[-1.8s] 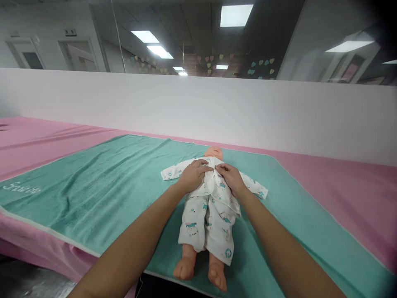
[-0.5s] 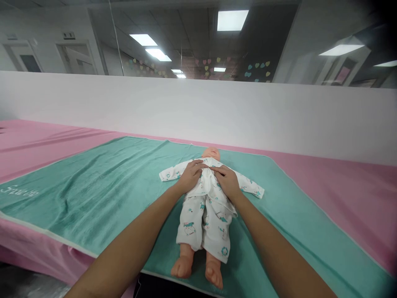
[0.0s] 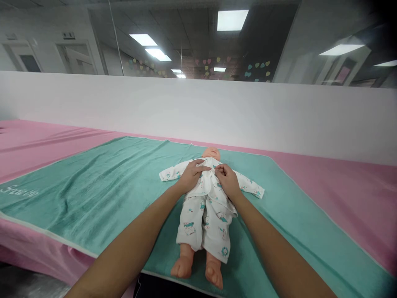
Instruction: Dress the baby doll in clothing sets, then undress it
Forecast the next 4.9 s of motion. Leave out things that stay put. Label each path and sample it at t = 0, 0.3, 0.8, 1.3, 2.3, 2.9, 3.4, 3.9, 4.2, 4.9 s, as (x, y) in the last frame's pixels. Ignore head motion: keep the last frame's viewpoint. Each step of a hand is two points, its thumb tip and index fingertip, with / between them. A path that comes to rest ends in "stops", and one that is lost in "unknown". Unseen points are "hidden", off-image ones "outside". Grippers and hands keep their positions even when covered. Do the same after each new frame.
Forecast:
left hand: (201, 170)/(211, 169) (201, 169)/(210, 171) (200, 173)/(207, 177) (202, 174)/(207, 178) (208, 175)/(211, 178) (211, 178)/(211, 181) (211, 176)/(211, 179) (213, 178)/(213, 179) (213, 179)/(210, 180) (215, 172)/(212, 177)
right hand: (218, 171)/(216, 170) (218, 171)/(213, 165) (215, 171)/(215, 174) (210, 174)/(218, 182) (215, 175)/(221, 181) (215, 175)/(219, 183) (216, 174)/(221, 182) (217, 174)/(220, 181) stops

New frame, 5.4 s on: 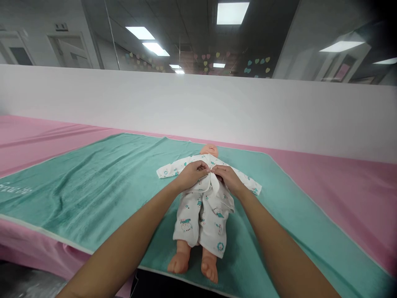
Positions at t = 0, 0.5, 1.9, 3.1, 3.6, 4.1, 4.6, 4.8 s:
left hand: (210, 170)/(209, 173) (210, 169)/(209, 171) (206, 173)/(211, 170) (206, 172)/(210, 170) (201, 170)/(206, 174) (199, 170)/(208, 164) (200, 170)/(208, 167) (200, 171)/(209, 170)
right hand: (213, 170)/(215, 177) (212, 170)/(215, 179) (210, 174)/(212, 174) (211, 173)/(209, 174) (211, 175)/(208, 175) (206, 191)/(213, 184) (217, 188)/(210, 179) (216, 189)/(209, 183)

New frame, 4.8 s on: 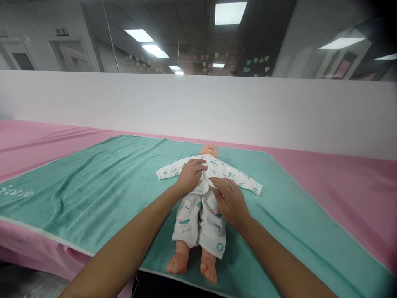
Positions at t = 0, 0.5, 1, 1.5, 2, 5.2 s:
white printed baby pants: (200, 221) (200, 221) (200, 221) (200, 221) (200, 221) (209, 221)
left hand: (200, 171)/(208, 171) (198, 170)/(206, 171) (190, 188)/(195, 183) (178, 198)/(180, 198) (164, 170)/(159, 169) (194, 217)/(192, 213)
right hand: (215, 190)/(208, 183) (208, 199)/(202, 199) (223, 199)/(227, 202) (226, 209)/(229, 215) (257, 185)/(264, 194) unknown

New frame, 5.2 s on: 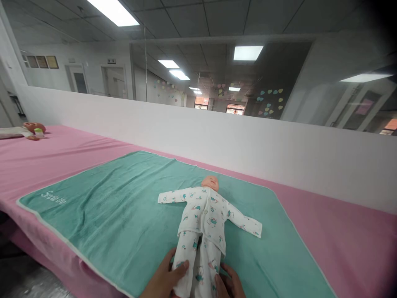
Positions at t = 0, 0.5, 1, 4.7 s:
left hand: (186, 258)/(186, 249) (178, 278)/(178, 252) (180, 241)/(187, 236) unknown

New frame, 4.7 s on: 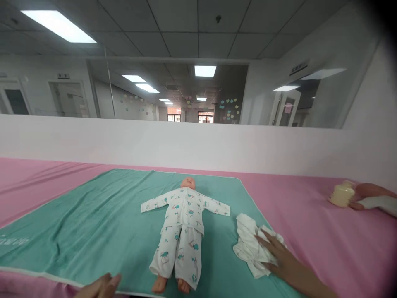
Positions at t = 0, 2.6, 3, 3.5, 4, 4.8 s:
right hand: (264, 261)/(256, 236) (199, 179)/(199, 173) (187, 188)/(189, 191) (189, 186)/(191, 192) (192, 187)/(194, 192) (182, 200)/(187, 203)

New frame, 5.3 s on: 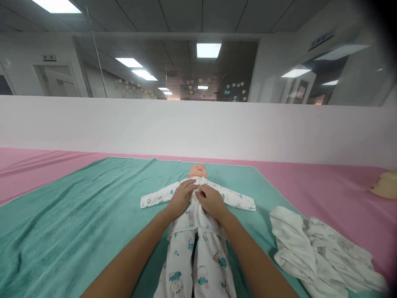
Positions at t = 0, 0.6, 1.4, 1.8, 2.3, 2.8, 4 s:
white printed baby shirt: (196, 207) (196, 205) (197, 202) (198, 203) (200, 204) (200, 204) (199, 199)
left hand: (192, 190)/(200, 188) (192, 190)/(200, 188) (195, 201)/(202, 203) (200, 204)/(200, 204) (198, 202)/(202, 203) (199, 201)/(204, 204) (173, 190)/(170, 191)
right hand: (200, 193)/(203, 199) (201, 191)/(203, 194) (196, 213)/(208, 214) (197, 211)/(202, 213) (206, 209)/(211, 215) (205, 204)/(207, 213) (227, 192)/(233, 198)

